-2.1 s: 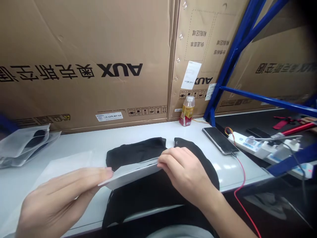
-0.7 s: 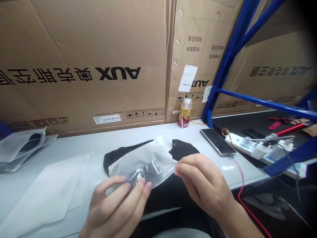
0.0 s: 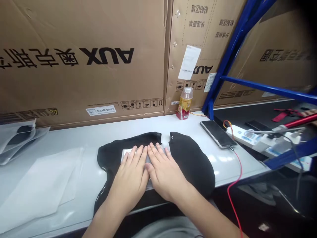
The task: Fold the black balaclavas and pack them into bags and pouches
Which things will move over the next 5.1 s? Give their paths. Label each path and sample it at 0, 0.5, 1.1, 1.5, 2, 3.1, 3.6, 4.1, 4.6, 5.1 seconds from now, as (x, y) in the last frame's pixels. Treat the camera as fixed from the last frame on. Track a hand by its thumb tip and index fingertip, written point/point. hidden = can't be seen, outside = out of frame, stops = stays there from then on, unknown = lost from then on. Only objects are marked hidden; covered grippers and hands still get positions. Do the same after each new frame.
frosted pouch with black balaclava inside: (146, 167) (150, 164) (127, 128) (121, 131) stops
black balaclava: (156, 178) (156, 178) (156, 178) (156, 178) (157, 169) (147, 172) (151, 176) (154, 179) (154, 171) (158, 171)
left hand: (145, 169)/(149, 150) (148, 183)/(158, 172) (126, 130)/(127, 129) (137, 166)/(143, 148) (135, 173)/(141, 156) (111, 139)/(114, 138) (109, 184)/(121, 175) unknown
right hand: (146, 166)/(146, 150) (177, 158)/(171, 145) (176, 163)/(170, 149) (182, 144)/(177, 137) (175, 137)/(177, 133) (160, 138)/(155, 139) (170, 169)/(164, 161) (207, 200)/(196, 183) (196, 157)/(191, 152) (172, 172)/(163, 158)

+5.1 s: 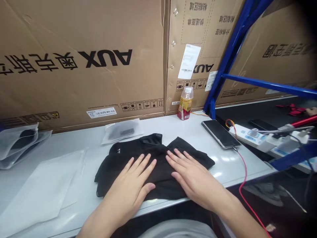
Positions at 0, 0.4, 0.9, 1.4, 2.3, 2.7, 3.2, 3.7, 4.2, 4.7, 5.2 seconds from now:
black balaclava: (158, 172) (158, 168) (148, 171) (147, 169) (148, 170) (147, 168) (149, 169) (149, 169) (153, 169) (149, 168) (163, 154)
frosted zip pouch: (55, 181) (55, 181) (55, 181) (55, 181) (55, 181) (55, 181) (50, 185) (78, 181) (128, 174) (116, 166) (113, 166)
left hand: (152, 183)/(158, 162) (172, 187)/(170, 161) (139, 184)/(148, 170) (147, 188)/(158, 173) (151, 169)/(150, 149) (151, 175)/(151, 155) (71, 178)/(60, 180) unknown
right hand: (173, 172)/(164, 158) (199, 154)/(208, 156) (157, 184)/(147, 168) (165, 162)/(171, 160) (155, 160)/(148, 146) (153, 167)/(149, 151) (155, 169)/(149, 153) (156, 173)/(147, 159) (151, 183)/(145, 184) (152, 159)/(164, 157) (167, 148)/(173, 134)

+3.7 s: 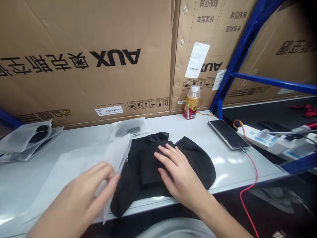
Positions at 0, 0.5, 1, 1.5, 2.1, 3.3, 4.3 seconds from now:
black balaclava: (156, 167) (161, 167) (156, 166) (170, 153) (151, 166) (148, 168) (148, 167)
frosted zip pouch: (96, 174) (140, 169) (129, 160) (129, 160) (129, 159) (135, 156) (129, 159)
right hand: (163, 171)/(154, 157) (158, 180)/(153, 181) (158, 158)/(170, 156) (174, 146)/(180, 133) (161, 175)/(146, 159) (149, 176)/(144, 157) (148, 171)/(143, 159)

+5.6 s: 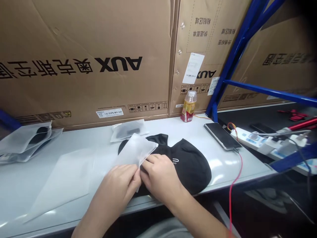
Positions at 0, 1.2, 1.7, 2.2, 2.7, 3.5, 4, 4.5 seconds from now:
black balaclava: (145, 171) (144, 174) (144, 172) (138, 176) (143, 170) (140, 173) (141, 170) (144, 174)
frosted zip pouch: (133, 159) (133, 162) (130, 159) (131, 158) (135, 154) (138, 159) (139, 158) (141, 162)
left hand: (138, 171)/(132, 186) (140, 174)/(145, 153) (144, 183)/(144, 159) (133, 197)/(135, 159) (129, 179)/(141, 160) (133, 175)/(130, 170) (126, 174)/(134, 161) (131, 186)/(141, 162)
right hand: (141, 173)/(140, 170) (151, 192)/(140, 172) (155, 174)/(145, 155) (149, 167)/(150, 172) (150, 173)/(148, 155) (159, 160)/(153, 165) (163, 158)/(156, 159) (166, 171)/(155, 160)

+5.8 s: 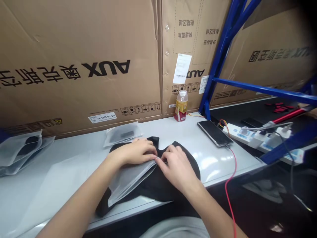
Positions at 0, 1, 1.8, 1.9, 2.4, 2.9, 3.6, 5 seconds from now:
frosted zip pouch: (130, 177) (134, 184) (133, 181) (133, 181) (136, 180) (135, 182) (136, 184) (146, 166)
left hand: (156, 156)/(155, 158) (149, 142)/(149, 148) (145, 138)/(145, 144) (144, 138)/(144, 144) (144, 138)/(144, 144) (144, 138)/(144, 145) (144, 138)/(145, 145) (152, 166)/(152, 150)
right hand: (158, 157)/(162, 163) (153, 145)/(158, 155) (147, 162)/(151, 164) (147, 166)/(149, 163) (149, 162)/(150, 163) (148, 154)/(155, 163) (147, 158)/(155, 168) (154, 161)/(150, 148)

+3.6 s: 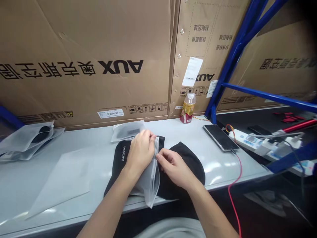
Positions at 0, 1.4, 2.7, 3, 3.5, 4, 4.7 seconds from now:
frosted zip pouch: (147, 177) (154, 163) (134, 107) (133, 122) (132, 125) stops
black balaclava with white logos: (163, 178) (163, 178) (163, 178) (163, 178) (159, 170) (158, 169) (155, 171)
left hand: (153, 135)/(153, 142) (158, 163)/(159, 148) (127, 119)/(134, 110) (135, 137)/(137, 130) (149, 185)/(156, 164) (146, 184)/(152, 163) (126, 154)/(131, 155)
right hand: (156, 155)/(163, 165) (161, 158)/(157, 146) (183, 155)/(181, 144) (183, 155)/(180, 144) (184, 147)/(183, 146) (184, 178)/(177, 174) (167, 149)/(162, 149)

